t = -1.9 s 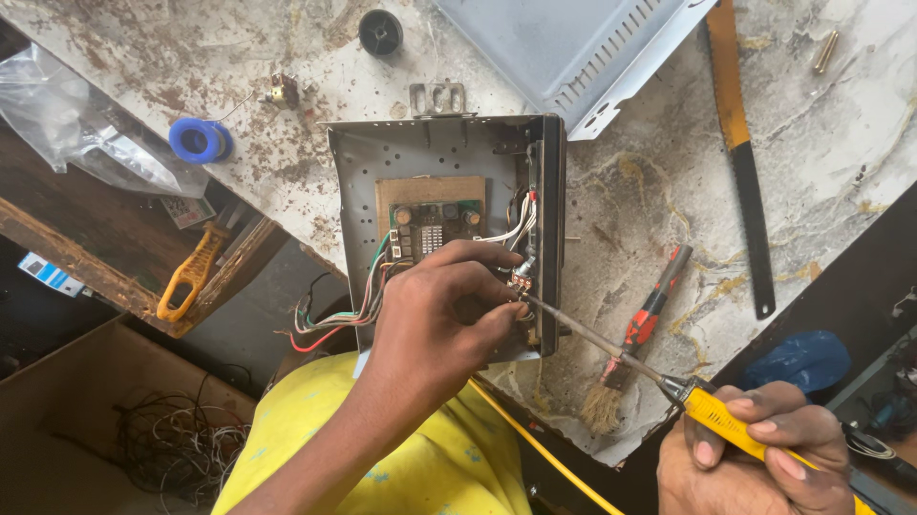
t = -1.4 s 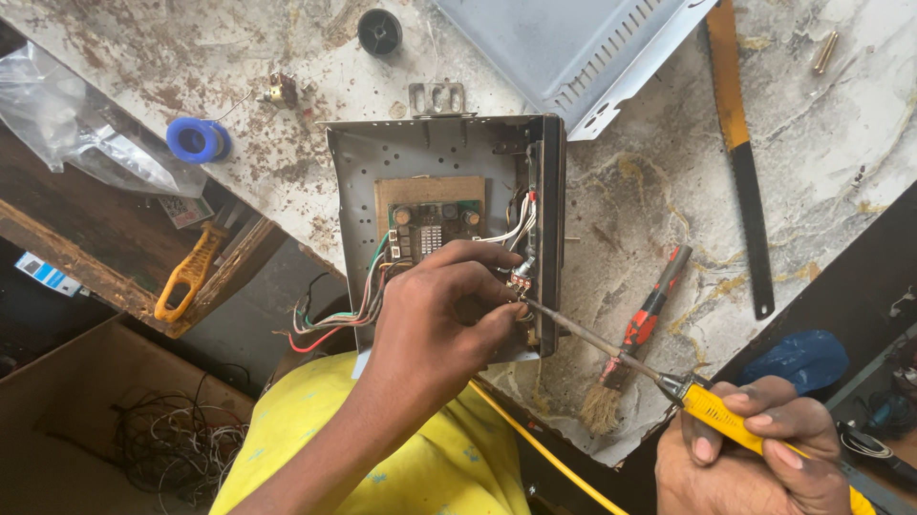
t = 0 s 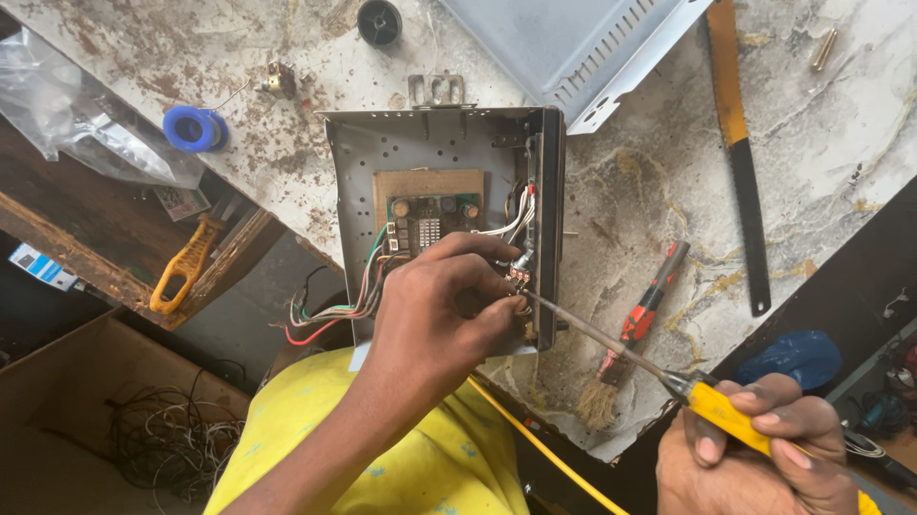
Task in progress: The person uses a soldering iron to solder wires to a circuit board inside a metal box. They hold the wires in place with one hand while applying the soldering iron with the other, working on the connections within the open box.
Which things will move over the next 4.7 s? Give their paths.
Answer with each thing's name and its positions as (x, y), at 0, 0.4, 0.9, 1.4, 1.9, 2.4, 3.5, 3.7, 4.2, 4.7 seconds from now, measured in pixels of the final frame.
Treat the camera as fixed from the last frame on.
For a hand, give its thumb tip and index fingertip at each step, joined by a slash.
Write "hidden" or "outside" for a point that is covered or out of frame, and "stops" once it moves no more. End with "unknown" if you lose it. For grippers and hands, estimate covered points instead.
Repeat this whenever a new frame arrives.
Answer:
yellow soldering iron: (702, 399) (734, 413) (745, 422) (746, 426) (762, 380) (613, 193) (630, 207) (640, 212) (643, 225) (673, 237)
small metal potentiometer with white leads: (520, 269) (520, 268) (520, 269) (519, 266) (515, 271) (499, 266) (511, 272) (516, 271) stops
left hand: (508, 306)/(502, 299) (509, 305)/(500, 301) (505, 304)/(500, 303) (504, 302)/(499, 299) (498, 306)/(495, 299) (476, 321)/(483, 293) (500, 315)/(487, 303) (501, 317)/(486, 310) (508, 315)/(492, 313) (507, 316)/(497, 312)
right hand: (781, 439)/(769, 436) (833, 463)/(812, 439) (844, 464)/(817, 451) (806, 459)/(784, 432) (781, 432)/(808, 435) (541, 280)/(509, 238) (527, 276)/(530, 256) (530, 279)/(537, 258) (540, 289)/(543, 267) (594, 285)/(606, 242)

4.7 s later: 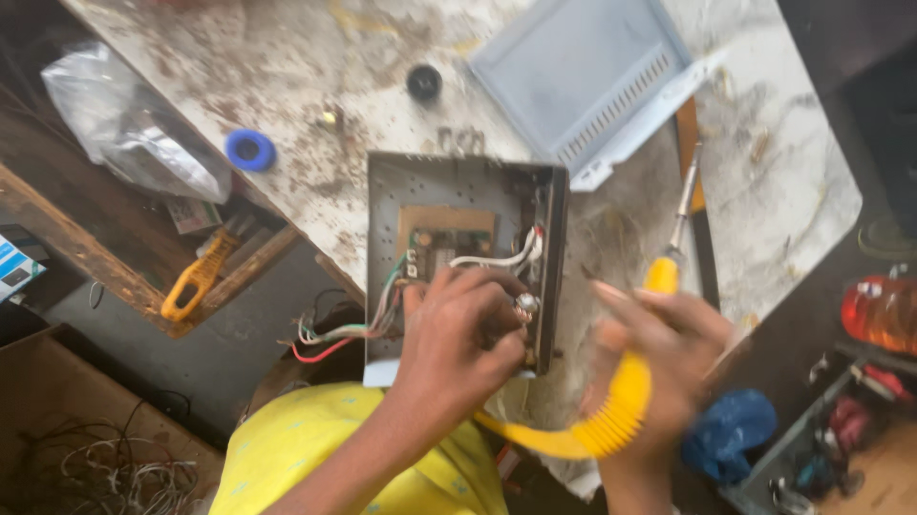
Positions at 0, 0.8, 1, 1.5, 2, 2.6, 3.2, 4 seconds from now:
yellow soldering iron: (663, 275) (468, 71) (491, 69) (473, 84) (467, 95) (464, 130) (503, 145) (746, 445)
left hand: (512, 341)/(503, 336) (514, 344)/(515, 327) (516, 345)/(517, 316) (513, 347)/(515, 328) (512, 346)/(514, 323) (513, 338)/(519, 311) (518, 341)/(510, 320) (516, 337)/(501, 335)
right hand: (598, 312)/(609, 276) (564, 16)/(544, 56) (580, 7)/(562, 37) (557, 35)/(545, 54) (541, 56)/(525, 72) (536, 109)/(525, 121) (585, 148)/(567, 154) (827, 477)/(798, 459)

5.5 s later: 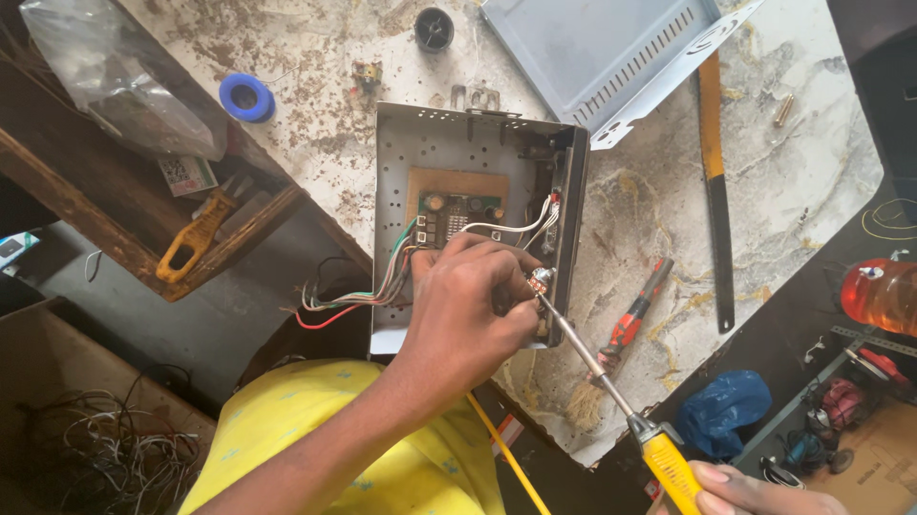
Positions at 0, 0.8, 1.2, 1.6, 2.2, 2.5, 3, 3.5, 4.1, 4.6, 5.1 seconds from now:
yellow soldering iron: (661, 454) (670, 450) (674, 455) (668, 449) (680, 454) (670, 447) (709, 452) (724, 459) (626, 223) (631, 230) (625, 235)
left hand: (523, 309)/(509, 311) (523, 312)/(515, 314) (525, 311)/(516, 314) (526, 312)/(516, 316) (523, 310)/(516, 316) (526, 311)/(515, 317) (525, 311)/(518, 314) (526, 308)/(518, 306) (526, 299)/(517, 285) stops
right hand: (721, 473)/(688, 484) (711, 483)/(679, 485) (723, 484)/(683, 480) (718, 472)/(678, 477) (717, 483)/(753, 491) (703, 466)/(739, 487) (730, 489)/(800, 494) (754, 485)/(822, 505) (556, 283)/(552, 253) (547, 297)/(553, 281) (568, 298)/(556, 272)

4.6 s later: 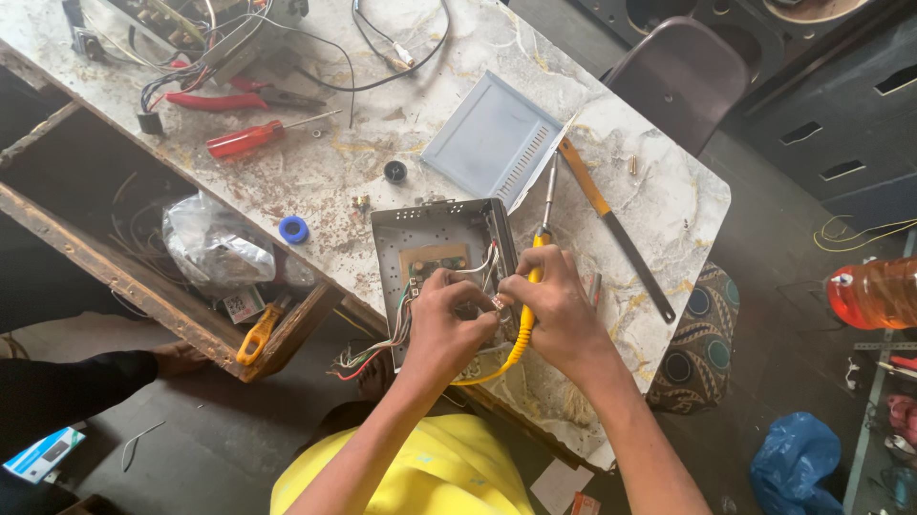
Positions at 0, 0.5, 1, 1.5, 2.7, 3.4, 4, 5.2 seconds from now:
yellow soldering iron: (540, 245) (543, 252) (565, 295) (568, 289) (543, 248) (546, 248) (557, 257) (528, 243)
right hand: (506, 306)/(505, 291) (525, 308)/(507, 287) (530, 333)/(514, 305) (533, 336)/(518, 302) (507, 294)/(502, 275) (512, 294)/(505, 278) stops

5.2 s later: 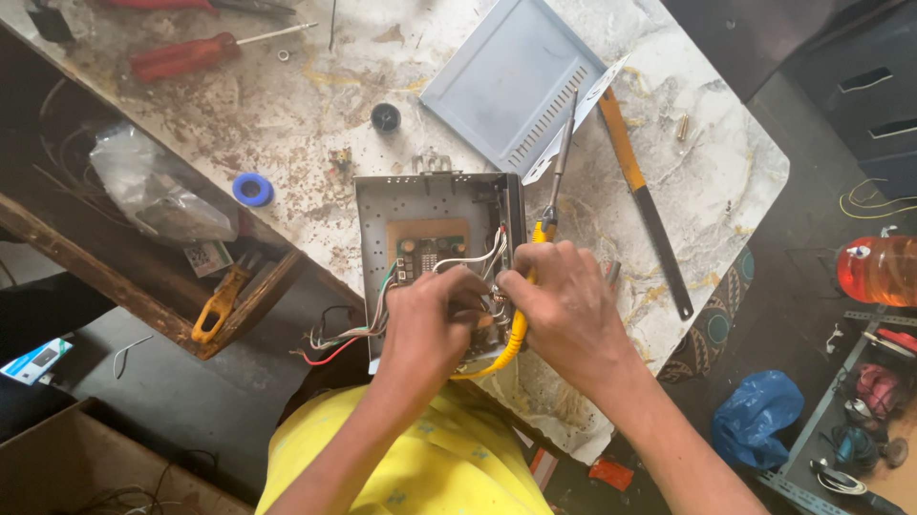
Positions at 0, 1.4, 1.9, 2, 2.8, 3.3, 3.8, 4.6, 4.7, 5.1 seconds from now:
yellow soldering iron: (543, 233) (549, 222) (561, 225) (562, 227) (567, 237) (656, 340) (640, 390) (615, 463) (609, 459) (590, 468)
bundle of multicoloured wires: (360, 333) (362, 330) (370, 343) (371, 342) (373, 340) (374, 340) (384, 348) stops
small metal potentiometer with white leads: (497, 290) (494, 289) (504, 295) (506, 295) (507, 296) (513, 297) (522, 323) (527, 331) stops
left hand: (468, 310)/(481, 290) (482, 314)/(466, 292) (492, 319)/(466, 280) (493, 317)/(468, 279) (499, 317)/(477, 280) (498, 318)/(481, 281) (501, 335)/(499, 303) (505, 342)/(507, 312) stops
right hand: (522, 295)/(507, 277) (506, 284)/(511, 277) (511, 284)/(516, 275) (512, 284)/(519, 276) (527, 291)/(522, 279) (667, 405)/(663, 375) unknown

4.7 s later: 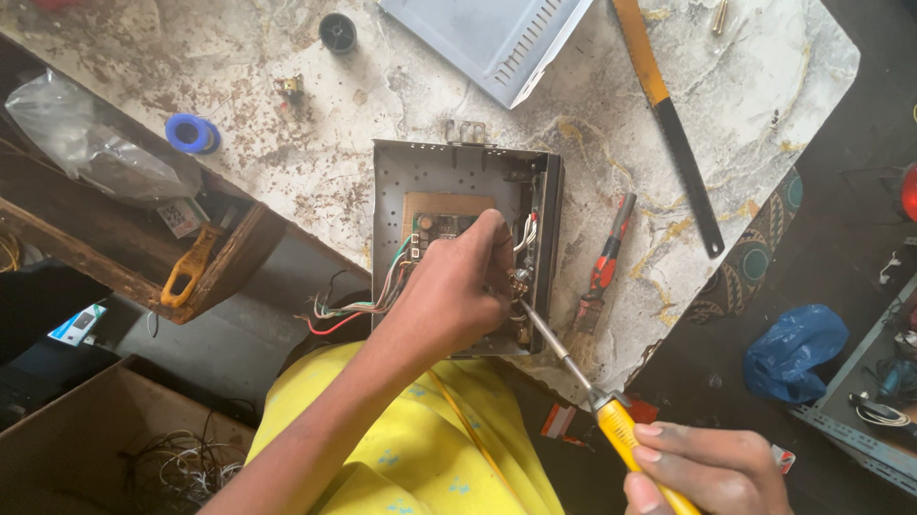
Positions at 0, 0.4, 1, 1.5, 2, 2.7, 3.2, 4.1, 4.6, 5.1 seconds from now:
yellow soldering iron: (613, 418) (592, 427) (605, 453) (584, 434) (578, 436) (586, 438) (583, 436) (632, 450) (619, 448) (624, 447)
right hand: (637, 455)/(655, 458) (600, 465)/(616, 471) (635, 479)/outside (594, 481)/(611, 477) (579, 488)/(594, 485) (593, 499)/(610, 471) (583, 481)/(599, 483) (657, 485)/(666, 491) (647, 475)/(647, 494) (661, 483)/(652, 482)

